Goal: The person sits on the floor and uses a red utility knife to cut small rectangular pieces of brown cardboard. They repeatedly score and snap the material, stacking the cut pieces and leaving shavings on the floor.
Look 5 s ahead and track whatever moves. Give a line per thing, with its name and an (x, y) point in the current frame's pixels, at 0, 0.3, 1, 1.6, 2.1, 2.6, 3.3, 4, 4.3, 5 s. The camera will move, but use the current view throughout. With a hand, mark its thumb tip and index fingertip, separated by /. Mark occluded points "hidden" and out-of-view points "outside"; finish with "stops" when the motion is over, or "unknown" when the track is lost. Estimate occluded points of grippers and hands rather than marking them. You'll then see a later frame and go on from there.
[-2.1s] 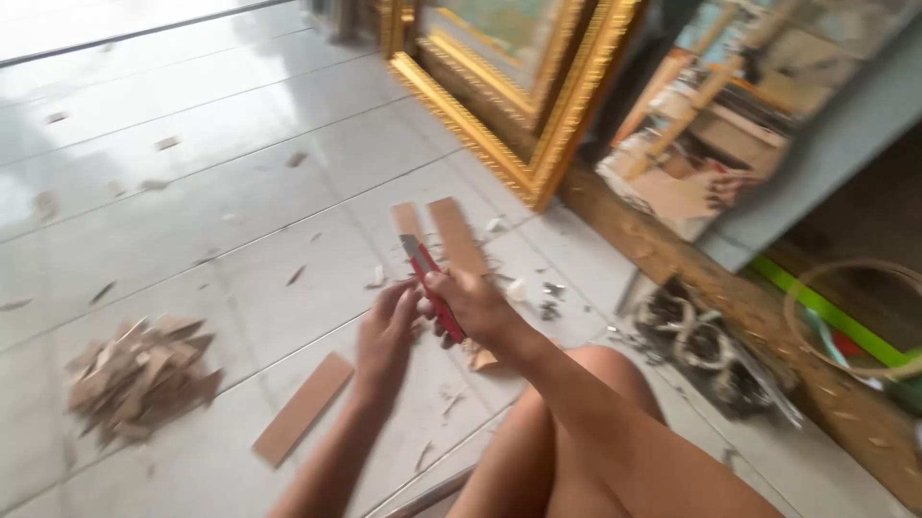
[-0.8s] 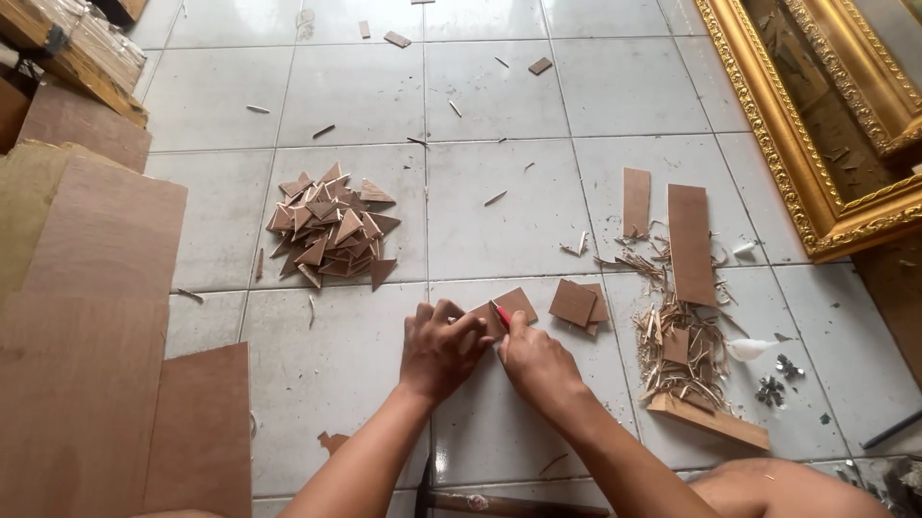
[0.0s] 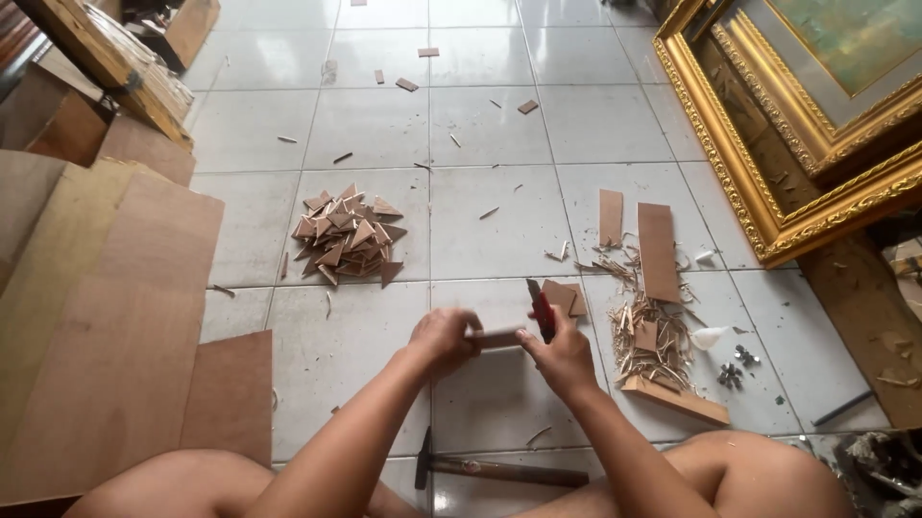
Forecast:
red utility knife: (540, 309) (526, 314) (593, 287) (500, 323) (504, 329) (544, 310) (593, 274) (534, 299) (526, 303) (506, 318)
brown cardboard strip: (493, 340) (486, 340) (475, 316) (489, 314) (490, 313) (497, 334) (480, 295) (497, 302) (492, 313) (489, 312)
small cardboard square: hidden (508, 336) (554, 294) (555, 295) (555, 295) (555, 295) hidden hidden hidden hidden
left hand: (479, 347)/(476, 330) (476, 344)/(476, 345) (483, 305)/(478, 293) (482, 337)/(478, 326) (484, 332)/(474, 328) (494, 341)/(492, 331) (486, 308)/(491, 297) (488, 318)/(478, 299) (476, 320)/(465, 301) (490, 329)/(486, 322)
right hand: (522, 332)/(533, 318) (519, 328)/(524, 328) (569, 295)/(572, 296) (500, 337)/(509, 341) (509, 346)/(519, 351) (522, 333)/(538, 307) (574, 284)/(584, 280) (510, 312)/(516, 313) (524, 310)/(522, 317) (507, 329)/(519, 337)

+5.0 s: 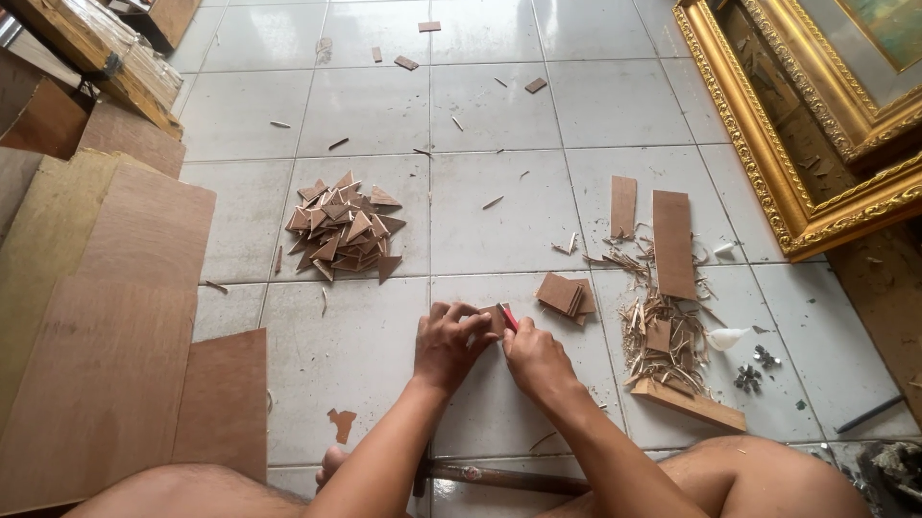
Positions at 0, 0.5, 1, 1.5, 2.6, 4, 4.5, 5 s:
red utility knife: (509, 318) (514, 346) (536, 323) (546, 309) (697, 283) (614, 296) (557, 338) (529, 320)
brown cardboard strip: (488, 319) (492, 322) (512, 321) (522, 318) (569, 297) hidden hidden hidden
long brown cardboard strip: (673, 245) (673, 245) (673, 245) (673, 245) (673, 245) (502, 253) (469, 334) (462, 338)
left hand: (491, 332)/(487, 324) (491, 334)/(481, 327) (513, 329)/(514, 318) (518, 317)/(522, 309) (565, 285)/(561, 279) (454, 271)/(464, 257) (427, 335)/(419, 327) (487, 350)/(478, 325)
right hand: (510, 331)/(523, 338) (520, 363)/(529, 369) (525, 342)/(529, 325) (530, 329)/(533, 328) (660, 267)/(678, 263) (581, 301)/(582, 299) (531, 343)/(538, 343) (523, 330)/(526, 329)

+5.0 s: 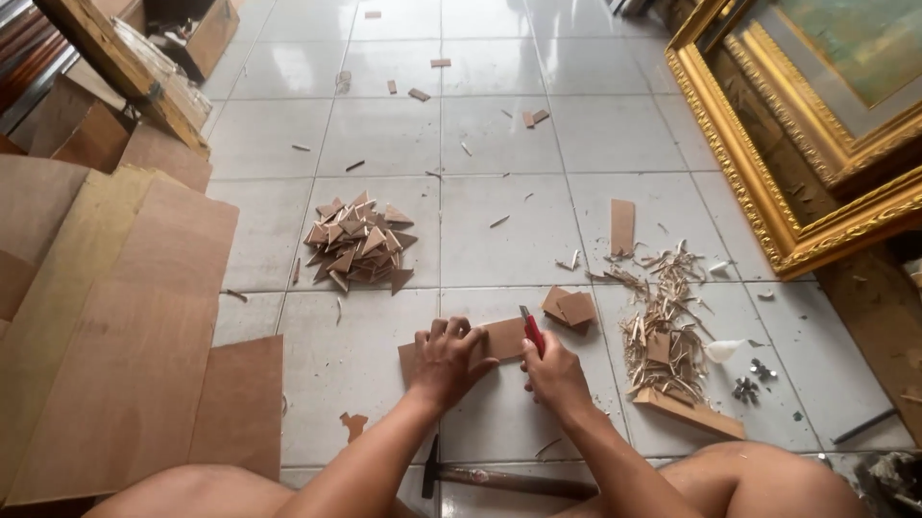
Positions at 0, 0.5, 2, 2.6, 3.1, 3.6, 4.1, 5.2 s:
red utility knife: (532, 331) (502, 333) (543, 334) (544, 318) (545, 317) (561, 312) (556, 304) (591, 310)
long brown cardboard strip: (468, 348) (469, 345) (474, 376) (479, 360) (478, 352) (489, 356) (485, 339) (482, 355)
left hand: (491, 360)/(484, 336) (494, 356)/(479, 339) (504, 361)/(495, 354) (499, 340)/(494, 337) (503, 333)/(494, 333) (520, 333)/(514, 341) (505, 343)/(500, 329) (508, 330)/(503, 294)
right hand: (527, 339)/(529, 340) (505, 350)/(516, 350) (530, 352)/(535, 348) (529, 330)/(537, 328) (531, 336)/(540, 326) (540, 337)/(554, 343) (531, 314)/(540, 327) (568, 317)/(571, 323)

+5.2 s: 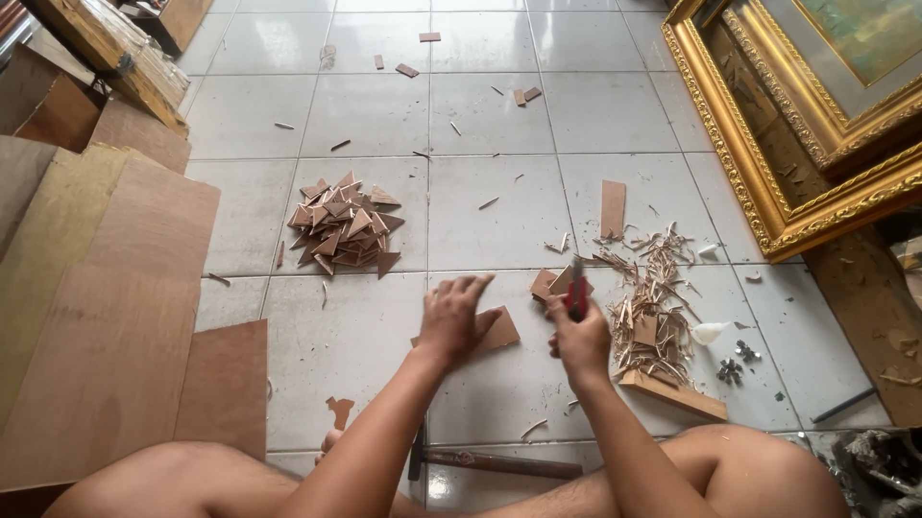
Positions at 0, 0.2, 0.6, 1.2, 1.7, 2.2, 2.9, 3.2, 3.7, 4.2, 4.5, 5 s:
red utility knife: (578, 292) (530, 313) (502, 319) (502, 317) (521, 355) (538, 316) (555, 280) (596, 293) (624, 276) (515, 314) (501, 319) (513, 350)
long brown cardboard strip: (468, 338) (467, 334) (476, 327) (478, 325) (481, 329) (495, 349) (496, 330) (478, 305) (478, 327) (483, 326) (489, 323) (492, 326)
small cardboard square: hidden hidden hidden hidden hidden hidden (535, 305) (558, 281) (565, 285) stops
left hand: (495, 312)/(491, 277) (473, 353)/(465, 321) (488, 343)/(480, 328) (487, 341)/(477, 329) (494, 348)/(478, 333) (492, 338)/(488, 340) (515, 294)/(516, 307) (472, 267)/(468, 270) (481, 314)/(473, 296) (484, 347)/(483, 324) (489, 344)/(484, 330) (487, 340)/(472, 337)
right hand: (554, 299)/(558, 305) (523, 326)/(528, 329) (501, 332)/(515, 337) (505, 335)/(517, 339) (526, 369)/(533, 378) (516, 336)/(529, 323) (538, 297)/(548, 303) (569, 278)/(576, 294) (594, 285)/(607, 279) (503, 328)/(515, 332) (501, 332)/(513, 339) (520, 365)/(529, 372)

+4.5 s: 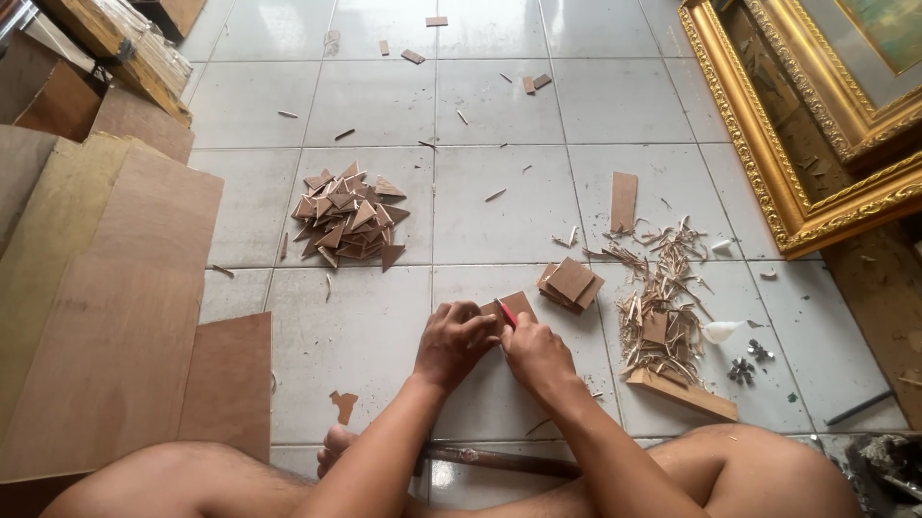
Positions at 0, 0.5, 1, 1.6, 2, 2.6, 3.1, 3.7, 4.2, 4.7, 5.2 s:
red utility knife: (507, 314) (518, 345) (544, 309) (562, 290) (620, 284) (636, 282) (491, 286) (412, 328) (357, 328) (309, 293) (319, 282)
long brown cardboard strip: (494, 318) (497, 320) (502, 337) (515, 323) (471, 293) (504, 299) (444, 304) (370, 334) (310, 349) (266, 315) (280, 303)
reddish-brown rectangular board: (226, 381) (226, 381) (226, 381) (226, 381) (226, 381) (226, 381) (226, 381) (314, 361) (275, 377) stops
large plywood sheet: (104, 363) (104, 363) (104, 363) (104, 363) (104, 363) (104, 363) (104, 363) (104, 363) (82, 363) (5, 334) (70, 330)
pinkish plywood sheet: (160, 207) (160, 207) (160, 207) (160, 207) (160, 207) (160, 207) (160, 207) (160, 207) (168, 229) (93, 197) (116, 202)
yellowish plywood plank: (49, 266) (49, 266) (49, 266) (49, 266) (49, 266) (49, 266) (49, 266) (49, 266) (38, 327) outside (39, 311)
left hand: (494, 339)/(490, 324) (493, 335)/(477, 332) (501, 337)/(497, 325) (520, 323)/(517, 314) (468, 263)/(464, 268) (490, 296)/(484, 292) (363, 273)/(356, 266) (313, 330)/(273, 318) (209, 353)/(180, 299) (119, 329)/(120, 299) (176, 316)/(163, 308)
right hand: (507, 327)/(519, 334) (526, 361)/(534, 368) (525, 338)/(530, 301) (532, 310)/(548, 320) (586, 279)/(595, 290) (607, 284)/(610, 284) (460, 301)/(466, 296) (383, 338)/(391, 335) (329, 347)/(334, 344) (278, 311)/(292, 309) (290, 293)/(303, 291)

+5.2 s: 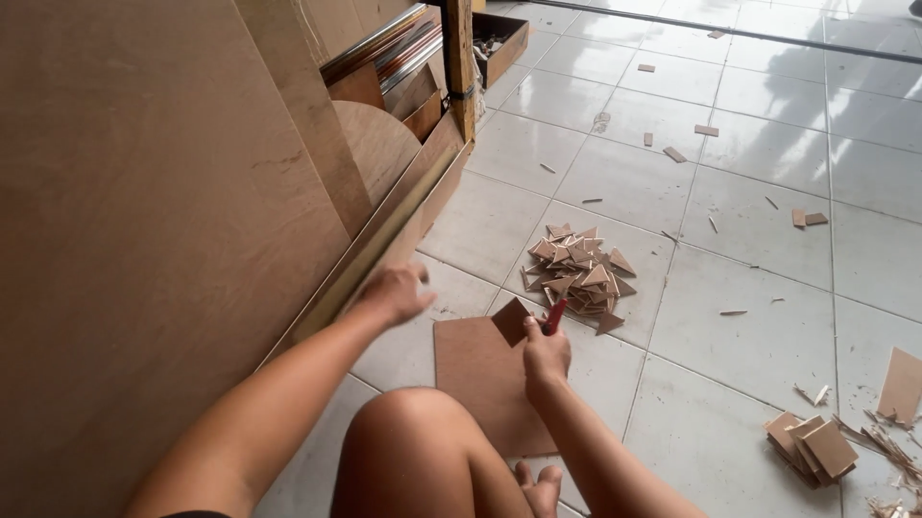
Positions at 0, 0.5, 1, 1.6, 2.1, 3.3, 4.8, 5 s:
red utility knife: (553, 318) (559, 321) (652, 315) (775, 428) (704, 424) (703, 407) (711, 456) (710, 468)
long brown cardboard strip: (513, 321) (522, 340) (589, 315) (723, 436) (671, 419) (679, 404) (703, 419) (702, 422)
reddish-brown rectangular board: (487, 381) (487, 381) (545, 339) (697, 451) (739, 454) stops
yellowish plywood plank: (367, 252) (357, 226) stops
left hand: (436, 295)/(426, 284) (426, 313)/(410, 314) (512, 256)/(512, 255) (653, 357)/(649, 342) (637, 439)/(643, 402) (689, 434)/(678, 420) (693, 424)/(676, 412) (690, 425)/(675, 413)
right hand: (528, 317)/(533, 319) (532, 331)/(538, 332) (610, 311)/(610, 317) (741, 431)/(744, 433) (684, 435)/(690, 427) (701, 421)/(712, 432) (716, 479)/(723, 489) (713, 492)/(723, 502)

